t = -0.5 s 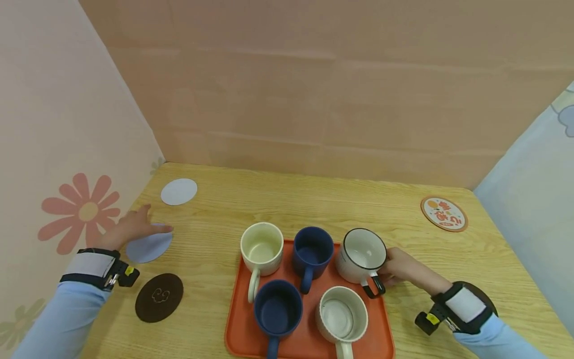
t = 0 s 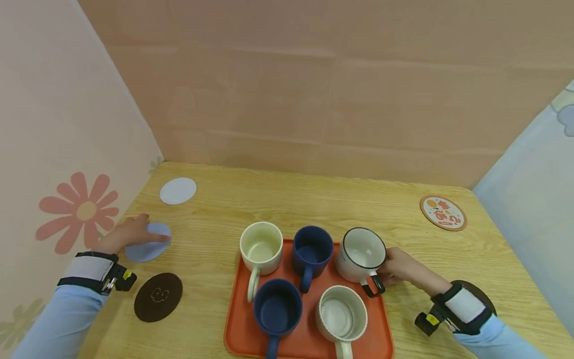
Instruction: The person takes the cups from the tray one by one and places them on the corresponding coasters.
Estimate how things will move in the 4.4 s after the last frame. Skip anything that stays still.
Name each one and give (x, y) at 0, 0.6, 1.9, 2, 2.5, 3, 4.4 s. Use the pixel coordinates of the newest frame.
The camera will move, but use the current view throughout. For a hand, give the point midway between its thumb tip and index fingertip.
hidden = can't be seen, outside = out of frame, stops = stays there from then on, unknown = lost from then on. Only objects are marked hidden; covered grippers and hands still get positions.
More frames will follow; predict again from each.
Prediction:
light blue round coaster: (148, 242) (148, 242) (155, 242) (156, 242) (166, 238) (177, 234) (199, 222)
left hand: (156, 231) (156, 240) (163, 239) (163, 239) (174, 236) (185, 232) (209, 220)

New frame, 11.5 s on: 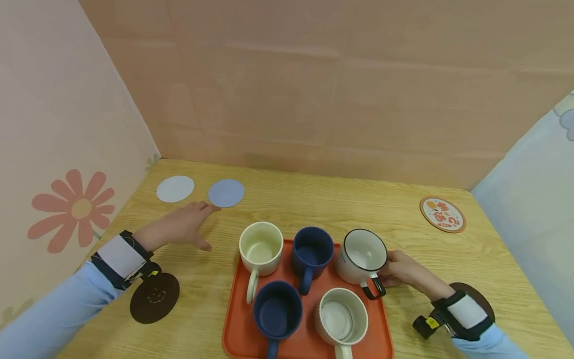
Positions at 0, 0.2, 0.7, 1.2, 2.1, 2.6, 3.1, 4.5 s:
dark brown round coaster: (154, 297) (154, 297) (154, 297) (154, 297) (154, 297) (155, 297) (158, 296) (167, 294)
left hand: (217, 231) (210, 236) (194, 255) (180, 273) (169, 292) (169, 295) (168, 302) (175, 300)

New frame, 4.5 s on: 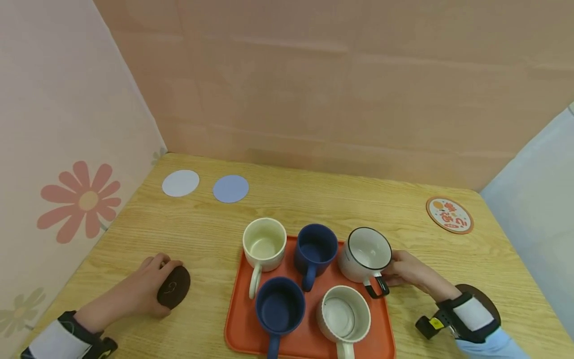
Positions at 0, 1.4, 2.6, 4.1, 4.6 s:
dark brown round coaster: (170, 287) (203, 260) (227, 237) (256, 208) (265, 202)
left hand: (178, 293) (208, 264) (230, 241) (263, 211) (272, 204)

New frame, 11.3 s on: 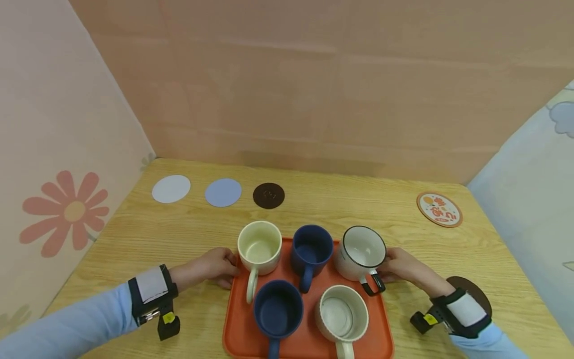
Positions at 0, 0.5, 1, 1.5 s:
right hand: (380, 267) (382, 268) (402, 258) (426, 260)

